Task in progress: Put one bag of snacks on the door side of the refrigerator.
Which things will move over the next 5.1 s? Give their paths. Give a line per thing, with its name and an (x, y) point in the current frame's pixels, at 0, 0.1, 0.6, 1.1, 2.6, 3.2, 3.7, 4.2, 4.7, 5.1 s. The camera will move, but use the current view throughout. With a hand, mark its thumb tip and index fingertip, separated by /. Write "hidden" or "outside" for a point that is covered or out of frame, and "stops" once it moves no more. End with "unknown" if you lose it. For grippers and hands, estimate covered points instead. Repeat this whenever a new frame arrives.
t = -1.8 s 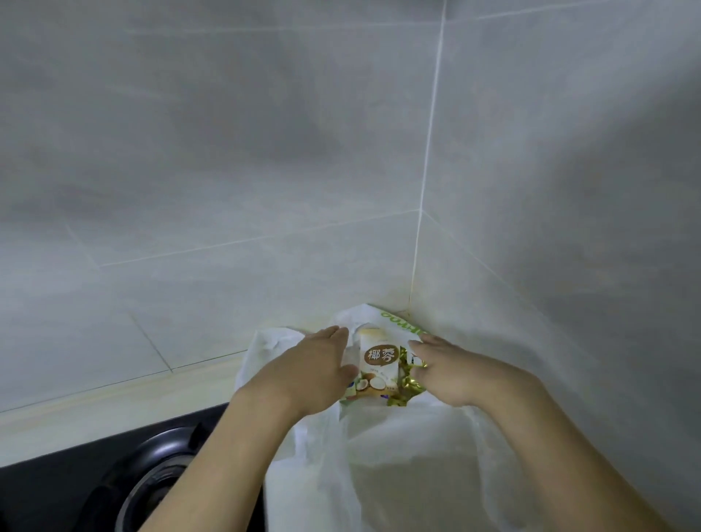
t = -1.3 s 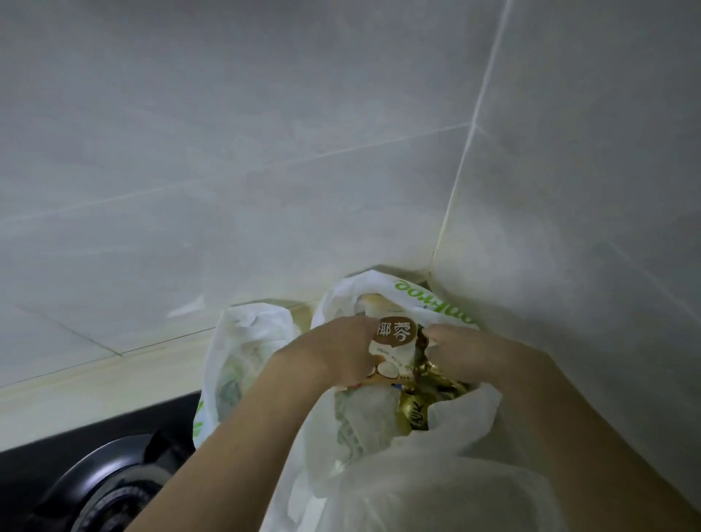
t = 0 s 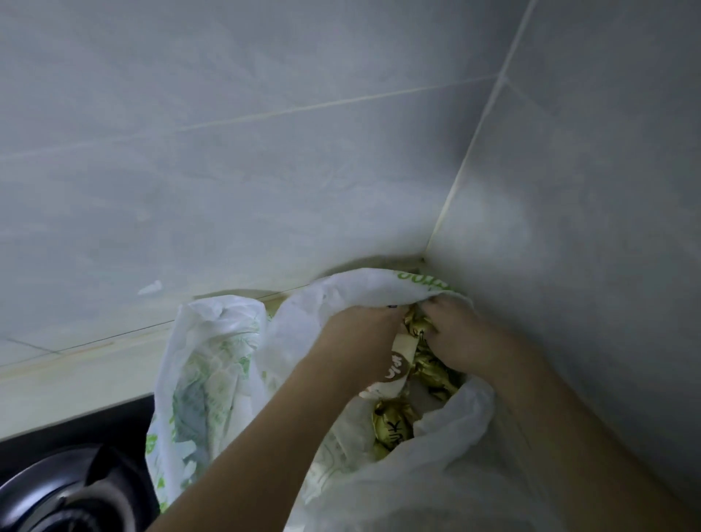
cream and brown coconut snack pouch: (396, 364) (397, 364) (347, 400) (339, 389) hidden hidden hidden hidden hidden hidden
gold foil snack pack: (393, 423) (393, 423) (390, 431) (385, 421) outside hidden hidden hidden hidden hidden
left hand: (384, 335)/(393, 323) (378, 337)/(386, 334) (309, 398)/(309, 404) (311, 367)/(307, 371) unknown
right hand: (426, 325)/(411, 293) (419, 339)/(407, 313) (396, 400)/(398, 399) (378, 416)/(383, 399) outside unknown

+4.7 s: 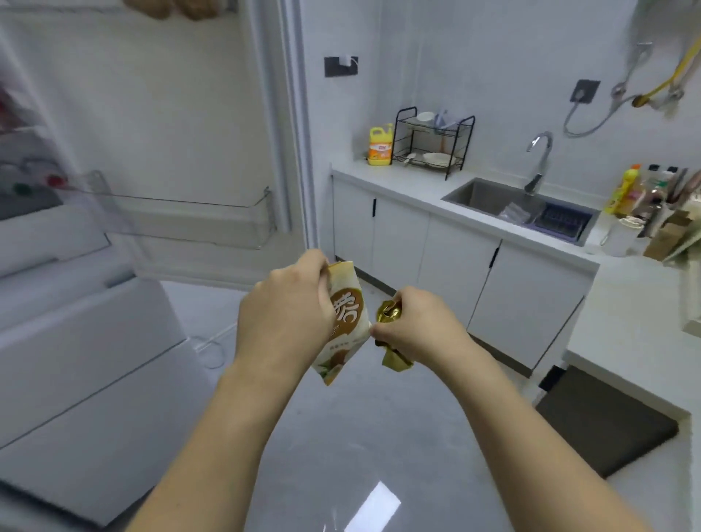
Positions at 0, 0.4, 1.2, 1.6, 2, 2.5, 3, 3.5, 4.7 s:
cream and brown coconut snack pouch: (344, 319) (185, 303) (65, 159) (39, 98) (63, 133) (79, 167) (78, 166) (67, 162) (62, 161)
gold foil snack pack: (391, 333) (254, 307) (146, 172) (113, 137) (121, 170) (116, 195) (115, 199) (112, 194) (112, 194)
left hand: (318, 263)/(321, 274) (151, 256)/(159, 267) (16, 123)/(32, 131) outside/(8, 58) (38, 96)/(52, 98) (59, 129)/(72, 131) (62, 134)/(58, 127) (42, 132)/(36, 131) outside
right hand: (372, 328)/(391, 314) (242, 305)/(259, 289) (130, 176)/(150, 165) (98, 138)/(120, 130) (107, 174)/(130, 165) (106, 197)/(119, 191) (101, 201)/(116, 193) (78, 166)/(100, 161) outside

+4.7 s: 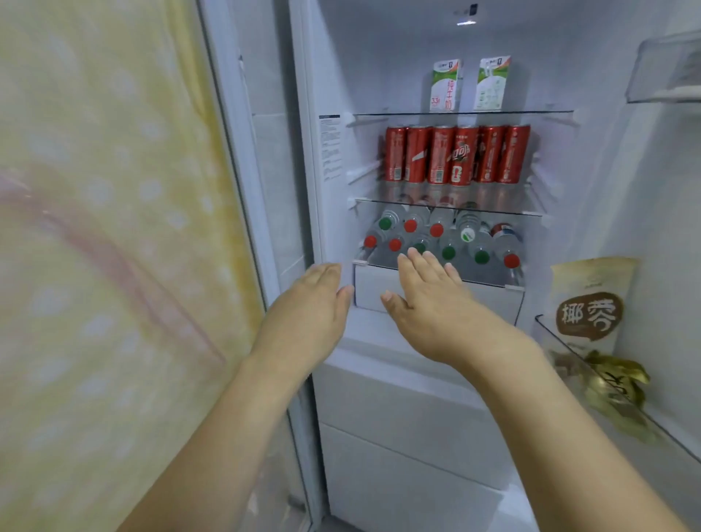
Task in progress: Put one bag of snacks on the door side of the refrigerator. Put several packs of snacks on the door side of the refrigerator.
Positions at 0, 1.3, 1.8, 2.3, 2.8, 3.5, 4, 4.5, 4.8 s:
left hand: (349, 282)/(340, 262) outside unknown
right hand: (387, 287)/(401, 249) outside unknown

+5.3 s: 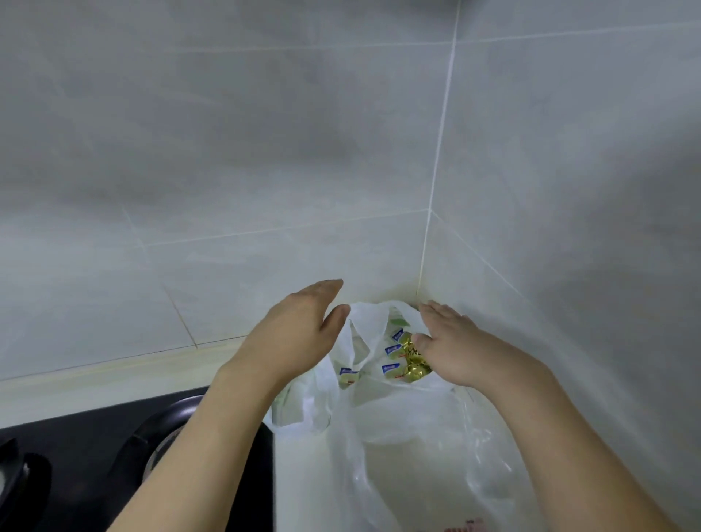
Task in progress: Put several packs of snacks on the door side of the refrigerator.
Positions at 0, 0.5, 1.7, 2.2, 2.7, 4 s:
gold foil snack pack: (412, 349) (412, 349) hidden (407, 372) (403, 369) (195, 365)
gold foil snack pack: hidden (401, 351) hidden (411, 393) (413, 381) (267, 345)
left hand: (347, 300)/(342, 270) (374, 342)/(376, 336) unknown
right hand: (416, 326)/(420, 300) (407, 344)/(404, 347) unknown

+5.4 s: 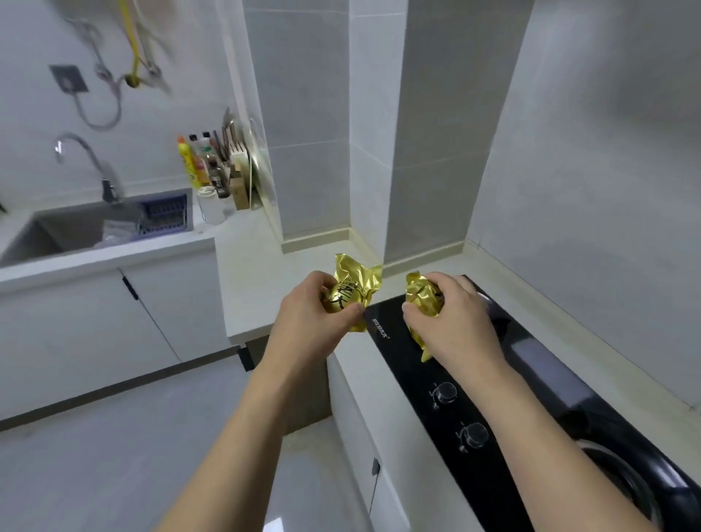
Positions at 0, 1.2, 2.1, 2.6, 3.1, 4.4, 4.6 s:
gold foil snack pack: (352, 287) outside hidden hidden hidden hidden hidden
gold foil snack pack: (423, 301) outside hidden hidden hidden hidden hidden
left hand: (363, 300)/(342, 282) outside unknown
right hand: (409, 298)/(420, 271) outside unknown

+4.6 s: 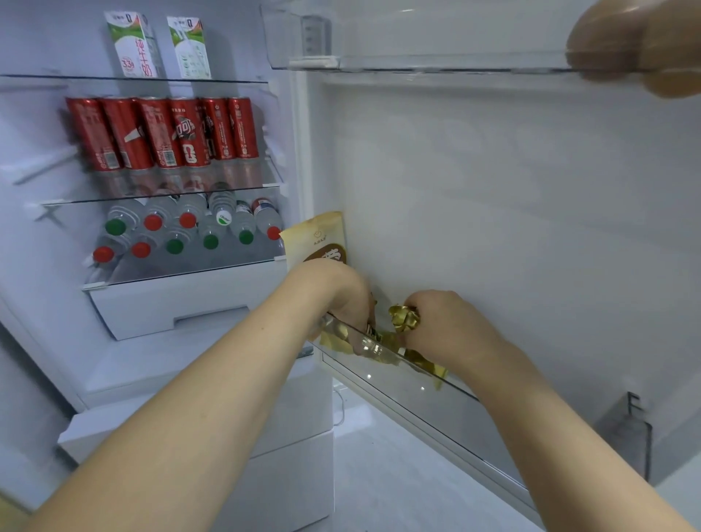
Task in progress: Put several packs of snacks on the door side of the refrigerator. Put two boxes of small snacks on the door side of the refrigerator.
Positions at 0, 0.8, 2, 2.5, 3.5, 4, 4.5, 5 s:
gold foil snack pack: (411, 332) (407, 347) (346, 365) (346, 365) hidden hidden hidden hidden
left hand: (370, 348)/(362, 334) (362, 342)/(361, 329) (222, 262)/(212, 239) (5, 320)/outside unknown
right hand: (409, 333)/(410, 326) (401, 340)/(416, 340) (268, 277)/(288, 239) (103, 313)/(120, 266) unknown

